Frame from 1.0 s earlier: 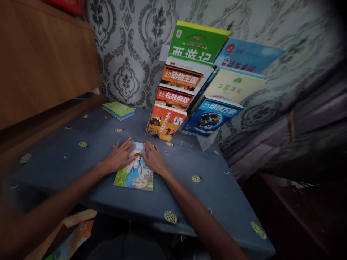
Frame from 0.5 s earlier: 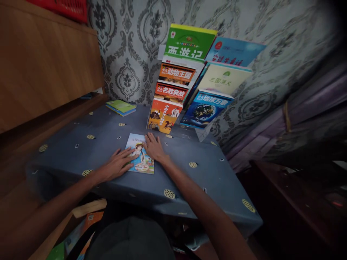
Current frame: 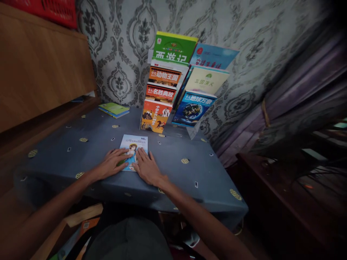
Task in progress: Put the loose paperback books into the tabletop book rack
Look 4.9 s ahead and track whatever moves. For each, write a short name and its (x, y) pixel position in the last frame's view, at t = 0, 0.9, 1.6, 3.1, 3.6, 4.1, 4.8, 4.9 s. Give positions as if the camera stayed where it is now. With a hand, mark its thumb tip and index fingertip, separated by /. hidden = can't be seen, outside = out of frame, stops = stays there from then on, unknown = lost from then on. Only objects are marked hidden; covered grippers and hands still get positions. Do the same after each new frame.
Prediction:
light blue paperback with girl in straw hat: (133, 152) (133, 152) (133, 152) (134, 152) (138, 146) (144, 140) (143, 136) (143, 135)
left hand: (128, 163)/(132, 156) (131, 150)/(131, 142) (142, 159)/(148, 156) (127, 142)/(127, 139) (130, 133)/(136, 136) (138, 127)/(140, 130) (151, 135)/(150, 128) (149, 135)/(147, 128)
right hand: (132, 163)/(135, 151) (136, 143)/(141, 136) (145, 143)/(142, 138) (140, 162)/(145, 149) (145, 147)/(145, 141) (143, 137)/(145, 131) (139, 145)/(149, 131) (139, 144)/(148, 130)

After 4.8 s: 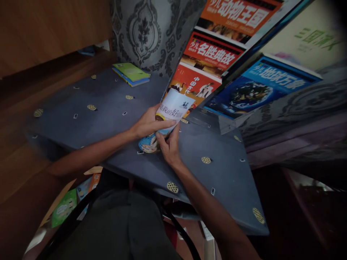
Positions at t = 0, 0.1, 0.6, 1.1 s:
light blue paperback with girl in straw hat: (164, 121) (165, 120) (161, 123) (159, 129)
left hand: (177, 123)/(176, 111) (174, 122)/(172, 108) (155, 98)/(158, 100) (160, 98)/(160, 104)
right hand: (156, 132)/(172, 113) (156, 131)/(171, 112) (178, 120)/(173, 116) (183, 122)/(167, 124)

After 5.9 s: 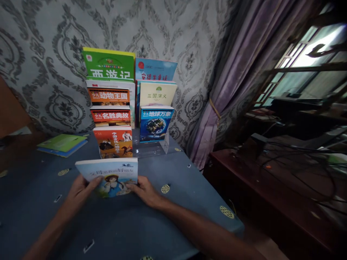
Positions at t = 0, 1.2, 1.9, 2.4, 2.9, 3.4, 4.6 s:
light blue paperback with girl in straw hat: (110, 179) (118, 196) (155, 130) (156, 131) (154, 141) (154, 141) (154, 138)
right hand: (125, 186)/(118, 180) (129, 183)/(123, 175) (163, 137)/(161, 131) (163, 137)/(160, 132) (167, 142)/(163, 137) (166, 143)/(165, 142) (160, 148)/(156, 145)

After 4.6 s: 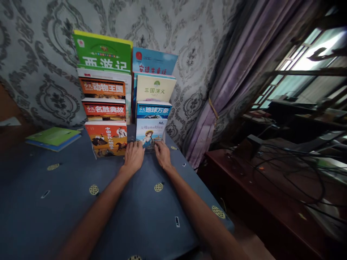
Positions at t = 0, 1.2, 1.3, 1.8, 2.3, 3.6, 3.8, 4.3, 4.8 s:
left hand: (143, 149)/(141, 146) (142, 146)/(142, 137) (140, 145)/(141, 137) (141, 147)/(141, 137) (142, 146)/(141, 137) (142, 148)/(143, 142) (143, 151)/(144, 145) (129, 169)/(132, 167) (64, 146)/(58, 139)
right hand: (156, 145)/(152, 142) (156, 143)/(155, 138) (156, 142)/(155, 137) (157, 144)/(155, 139) (158, 141)/(155, 138) (161, 144)/(157, 141) (162, 145)/(158, 143) (163, 149)/(159, 146) (140, 165)/(136, 165)

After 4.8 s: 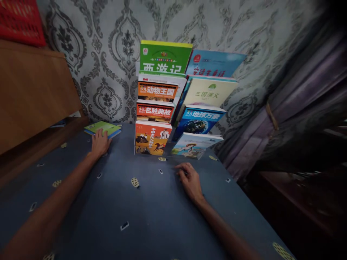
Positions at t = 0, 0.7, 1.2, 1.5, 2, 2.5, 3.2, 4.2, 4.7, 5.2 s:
green paperback with girl and butterfly: (102, 129) (101, 129) (103, 128) (102, 129) (101, 131) (99, 180) (104, 178) (100, 179) stops
left hand: (111, 139)/(107, 132) (107, 137)/(105, 137) (113, 137)/(111, 135) (96, 143)/(97, 141) (100, 142)/(100, 137) (130, 195)/(141, 188) (84, 173)/(91, 164) (91, 186)/(95, 175) (80, 187)/(85, 177) (96, 197)/(99, 183)
right hand: (180, 170)/(175, 169) (177, 169)/(173, 171) (178, 169)/(174, 170) (178, 169)/(173, 171) (178, 170)/(173, 170) (176, 171)/(172, 171) (89, 190)/(89, 177) (121, 174)/(123, 162) (101, 205)/(103, 183) (124, 194)/(121, 177)

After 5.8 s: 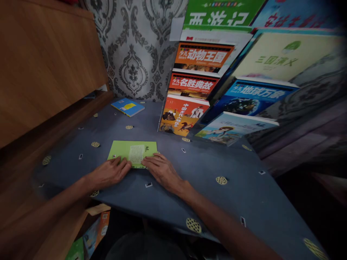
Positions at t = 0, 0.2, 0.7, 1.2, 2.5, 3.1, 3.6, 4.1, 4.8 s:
green paperback with girl and butterfly: (133, 154) (136, 157) (146, 159) (149, 167) stops
left hand: (122, 167)/(130, 165) (126, 167)/(127, 170) (129, 150)/(131, 156) (130, 151)/(133, 147) (125, 148)/(127, 137) (141, 146)/(146, 138) (159, 162)/(167, 153) (166, 195)/(180, 187) (164, 184)/(169, 170)
right hand: (147, 167)/(138, 165) (154, 163)/(153, 160) (168, 149)/(164, 151) (163, 155)/(158, 154) (147, 154)/(145, 143) (161, 148)/(155, 138) (163, 145)/(157, 134) (162, 146)/(155, 137) (162, 148)/(155, 140)

